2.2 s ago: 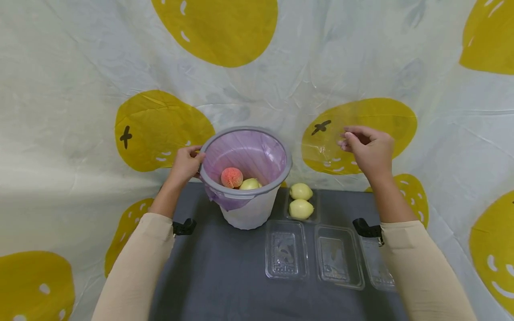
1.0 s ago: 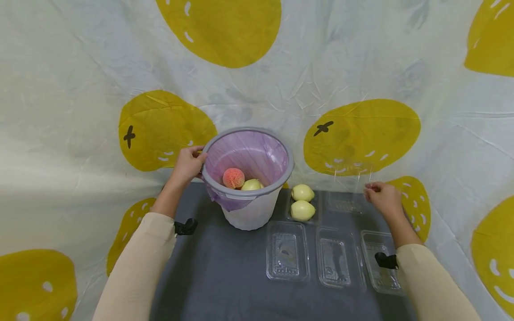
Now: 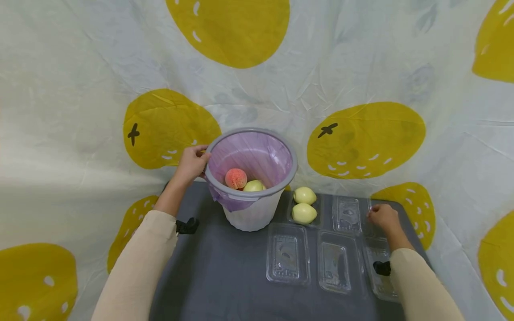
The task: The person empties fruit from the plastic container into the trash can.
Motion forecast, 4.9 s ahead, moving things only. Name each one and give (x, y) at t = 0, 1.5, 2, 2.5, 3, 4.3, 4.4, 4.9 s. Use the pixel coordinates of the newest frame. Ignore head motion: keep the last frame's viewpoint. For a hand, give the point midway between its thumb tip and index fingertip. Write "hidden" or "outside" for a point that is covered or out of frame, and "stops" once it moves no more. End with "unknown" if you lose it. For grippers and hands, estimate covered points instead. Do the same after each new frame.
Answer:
right hand: (377, 214) (372, 201) (343, 202) (331, 206) (329, 208) (325, 208) (325, 207) (329, 206)

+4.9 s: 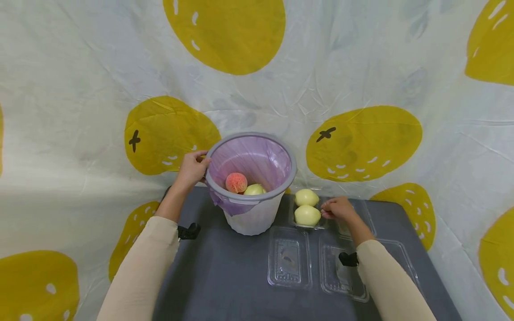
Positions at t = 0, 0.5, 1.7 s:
clear plastic container: (308, 210) (314, 205) (326, 187)
yellow lemon: (307, 198) (312, 193) (323, 172)
yellow lemon: (307, 215) (313, 212) (323, 194)
right hand: (329, 208) (334, 204) (348, 188)

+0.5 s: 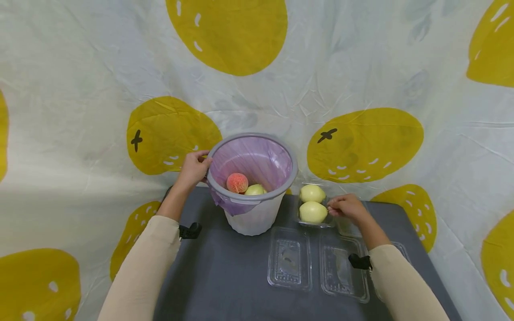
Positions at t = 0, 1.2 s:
clear plastic container: (315, 206) (326, 188)
yellow lemon: (312, 193) (324, 173)
yellow lemon: (313, 212) (324, 195)
right hand: (335, 205) (349, 189)

